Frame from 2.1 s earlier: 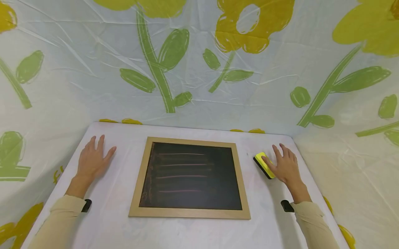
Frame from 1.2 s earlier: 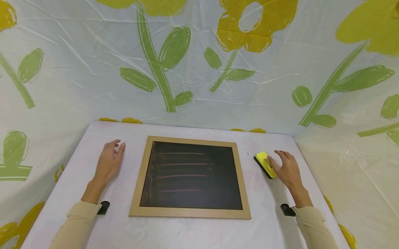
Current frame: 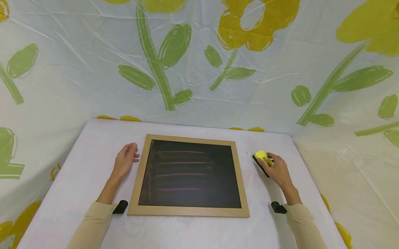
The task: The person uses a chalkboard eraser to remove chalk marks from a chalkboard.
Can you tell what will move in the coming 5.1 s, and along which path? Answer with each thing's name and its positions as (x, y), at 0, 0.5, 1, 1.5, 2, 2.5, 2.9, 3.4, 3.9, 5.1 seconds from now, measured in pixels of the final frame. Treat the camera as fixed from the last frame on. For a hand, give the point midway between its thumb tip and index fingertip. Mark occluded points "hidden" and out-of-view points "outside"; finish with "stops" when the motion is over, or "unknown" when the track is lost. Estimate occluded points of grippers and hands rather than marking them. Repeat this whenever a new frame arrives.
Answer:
yellow chalkboard eraser: (264, 163) (263, 160) (263, 160) (261, 156) (258, 154) (252, 152) (246, 150) (239, 149) (228, 149) (215, 152)
left hand: (142, 144) (149, 151) stops
right hand: (269, 157) (269, 159) (269, 159) (266, 155) (264, 153) (257, 150) (252, 148) (244, 148) (233, 150) (219, 153)

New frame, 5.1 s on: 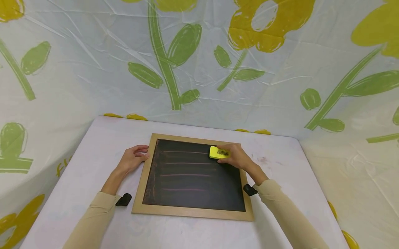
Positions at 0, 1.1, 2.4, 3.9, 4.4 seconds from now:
yellow chalkboard eraser: (220, 153) (205, 152) (184, 151) (172, 150) (183, 151)
right hand: (224, 154) (209, 153) (189, 152) (177, 151) (187, 152)

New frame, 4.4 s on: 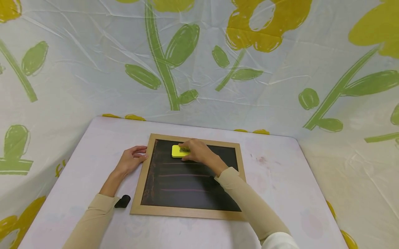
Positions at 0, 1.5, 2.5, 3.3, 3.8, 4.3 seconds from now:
yellow chalkboard eraser: (182, 151) (213, 153) (225, 157) (225, 163) (221, 162) (217, 162)
right hand: (187, 152) (217, 154) (229, 158) (229, 164) (226, 163) (222, 163)

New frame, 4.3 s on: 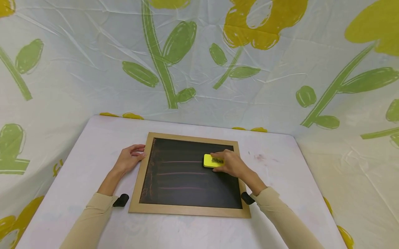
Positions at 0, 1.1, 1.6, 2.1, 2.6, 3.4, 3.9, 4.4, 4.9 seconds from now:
yellow chalkboard eraser: (214, 161) (201, 160) (195, 160) (186, 160) (178, 161) (166, 161) (172, 162) (181, 162) (190, 162)
right hand: (218, 162) (206, 162) (199, 161) (191, 162) (182, 162) (171, 163) (177, 163) (186, 163) (196, 163)

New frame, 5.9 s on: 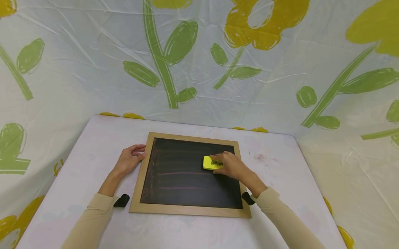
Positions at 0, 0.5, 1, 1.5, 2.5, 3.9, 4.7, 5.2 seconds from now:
yellow chalkboard eraser: (213, 163) (222, 165) (224, 166) (224, 172) (221, 176) (203, 172) (190, 172) (183, 172)
right hand: (218, 165) (227, 167) (228, 167) (229, 173) (225, 178) (207, 173) (195, 174) (187, 174)

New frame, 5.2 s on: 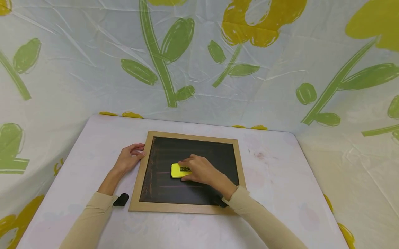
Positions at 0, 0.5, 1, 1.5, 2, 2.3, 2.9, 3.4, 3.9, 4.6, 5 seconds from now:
yellow chalkboard eraser: (182, 170) (172, 170) (164, 171) (167, 170) (177, 169) (183, 169) (200, 171) (210, 173) (217, 174) (217, 182) (218, 188)
right hand: (186, 172) (176, 172) (169, 174) (172, 172) (182, 171) (188, 171) (204, 173) (215, 175) (221, 176) (221, 184) (222, 190)

